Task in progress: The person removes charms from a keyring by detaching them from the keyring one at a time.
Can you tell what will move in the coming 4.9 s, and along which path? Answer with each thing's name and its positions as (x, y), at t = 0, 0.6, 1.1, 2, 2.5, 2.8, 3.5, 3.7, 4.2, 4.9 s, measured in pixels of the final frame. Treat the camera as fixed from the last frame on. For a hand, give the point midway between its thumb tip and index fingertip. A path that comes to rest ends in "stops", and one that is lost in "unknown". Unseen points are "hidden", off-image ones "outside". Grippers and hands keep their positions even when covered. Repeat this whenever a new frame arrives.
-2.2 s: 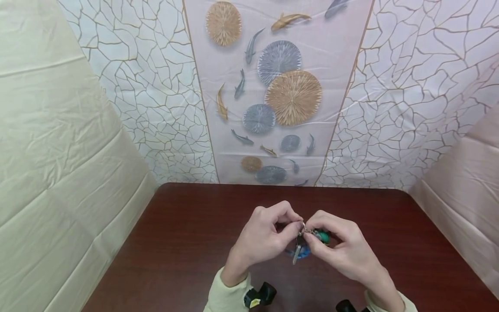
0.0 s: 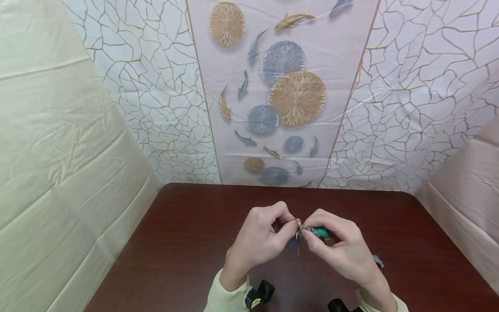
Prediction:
metal keyring with silver key: (299, 233) (303, 231) (302, 232) (303, 230) (304, 229) (302, 228) (303, 227) (301, 226) (302, 225) (298, 222)
left hand: (299, 224) (307, 221) (303, 224) (305, 221) (307, 218) (305, 219) (305, 218) (302, 219) (305, 215) (302, 212)

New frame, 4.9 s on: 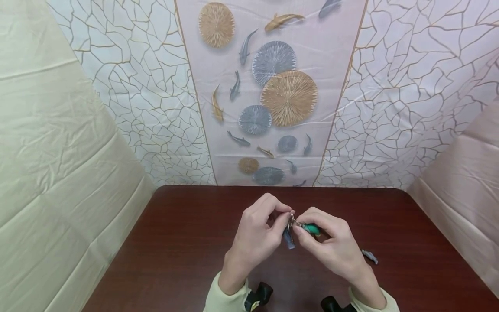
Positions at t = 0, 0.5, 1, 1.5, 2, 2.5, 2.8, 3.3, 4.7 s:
metal keyring with silver key: (291, 222) (281, 214) (283, 213) (289, 221) (290, 222) stops
green dinosaur charm: (311, 229) (303, 236) (313, 238) (329, 238) (337, 239) (337, 243) (333, 251) (328, 263) (329, 264)
blue shark charm: (288, 238) (280, 229) (280, 230) (285, 236) stops
left hand: (294, 212) (287, 205) (286, 206) (294, 212) (294, 213) (295, 213) stops
right hand: (300, 229) (293, 237) (304, 240) (323, 242) (328, 240) (328, 246) (325, 252) (323, 256) (320, 234)

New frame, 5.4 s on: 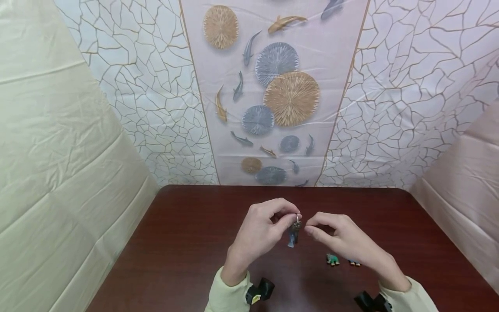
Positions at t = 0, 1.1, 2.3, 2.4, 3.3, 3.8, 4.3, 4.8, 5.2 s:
metal keyring with silver key: (298, 224) (296, 231) (300, 232) (301, 233) (300, 232) (297, 231) (299, 232) (300, 237) (300, 237)
blue shark charm: (292, 238) (288, 245) (321, 226) (321, 226) (323, 228) (324, 237) (323, 239) (308, 252) (308, 252)
left hand: (302, 215) (302, 217) (307, 225) (307, 226) (305, 224) (302, 222) (304, 226) (304, 230) (304, 232)
right hand: (311, 229) (299, 233) (311, 226) (311, 225) (311, 228) (310, 234) (309, 236) (308, 239) (307, 241)

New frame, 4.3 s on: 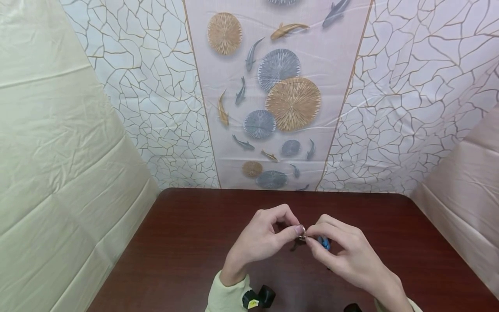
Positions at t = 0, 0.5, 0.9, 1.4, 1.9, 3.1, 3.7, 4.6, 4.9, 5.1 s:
blue shark charm: (324, 243) (309, 255) (310, 256) (307, 256) (306, 253) (303, 247) stops

